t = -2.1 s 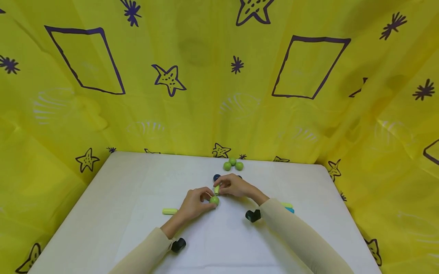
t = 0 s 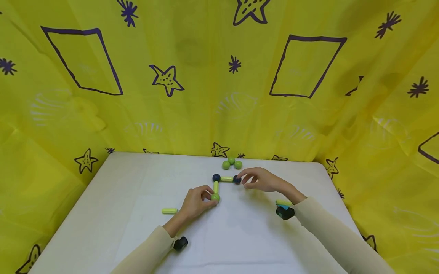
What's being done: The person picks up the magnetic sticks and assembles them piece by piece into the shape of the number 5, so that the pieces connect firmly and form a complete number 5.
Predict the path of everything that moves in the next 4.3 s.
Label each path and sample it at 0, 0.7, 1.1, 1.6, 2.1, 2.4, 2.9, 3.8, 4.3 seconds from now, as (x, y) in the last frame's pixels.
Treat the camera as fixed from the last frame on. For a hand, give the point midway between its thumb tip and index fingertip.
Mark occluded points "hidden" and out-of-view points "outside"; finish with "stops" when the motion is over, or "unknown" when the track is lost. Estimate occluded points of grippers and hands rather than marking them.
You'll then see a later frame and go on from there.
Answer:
lime magnetic stick: (283, 202) (283, 202) (283, 202) (282, 201) (282, 202) (282, 202) (280, 194) (263, 189) (244, 190)
right hand: (244, 183) (273, 187) (279, 192) (284, 201) (283, 203) (283, 203) (282, 195) (265, 189) (246, 190)

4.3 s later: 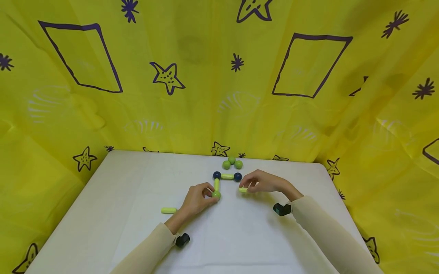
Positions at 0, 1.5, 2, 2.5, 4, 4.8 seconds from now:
lime magnetic stick: (245, 190) (227, 196) stops
right hand: (247, 190) (230, 196) (230, 196) (241, 188) (249, 163) (241, 164)

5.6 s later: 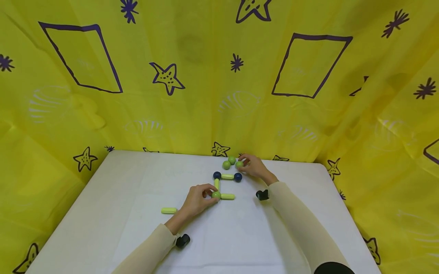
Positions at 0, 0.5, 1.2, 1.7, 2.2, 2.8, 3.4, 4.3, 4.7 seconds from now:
green magnetic ball: (239, 165) (246, 167) (256, 175) (255, 185) (245, 193) (241, 195) stops
right hand: (241, 166) (248, 168) (260, 176) (259, 187) (248, 195) (245, 197) (242, 197) (246, 198) (261, 198)

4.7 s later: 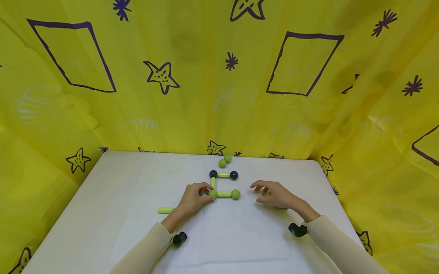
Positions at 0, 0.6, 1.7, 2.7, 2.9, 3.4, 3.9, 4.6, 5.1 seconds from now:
blue magnetic stick: (281, 205) (281, 205) (280, 204) (265, 200) (261, 200) (249, 206) (242, 207) (238, 205) (237, 206)
right hand: (257, 195) (276, 199) (280, 204) (266, 199) (262, 200) (250, 205) (244, 205) (240, 203) (239, 205)

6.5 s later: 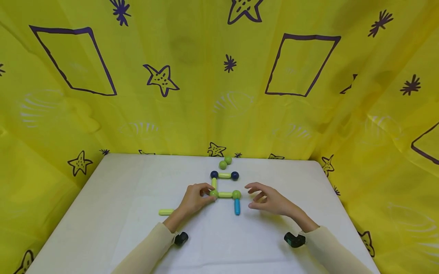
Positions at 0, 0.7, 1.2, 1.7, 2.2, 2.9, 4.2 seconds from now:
green magnetic ball: (228, 160) (228, 160) (228, 160) (228, 160) (228, 160) (229, 161) (238, 163)
right hand: (251, 198) (250, 180) (241, 165) (235, 161) (230, 161) (232, 163) (241, 165)

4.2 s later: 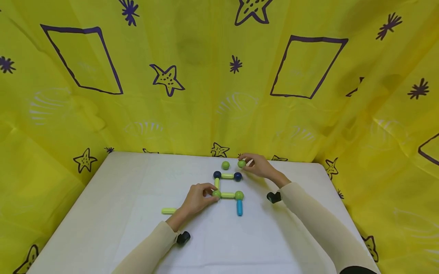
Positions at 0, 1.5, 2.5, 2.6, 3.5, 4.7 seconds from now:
green magnetic ball: (241, 164) (248, 209) (245, 217) stops
left hand: (221, 195) (221, 192) (221, 192) (221, 192) (230, 195) (246, 209)
right hand: (244, 165) (251, 212) (247, 218) stops

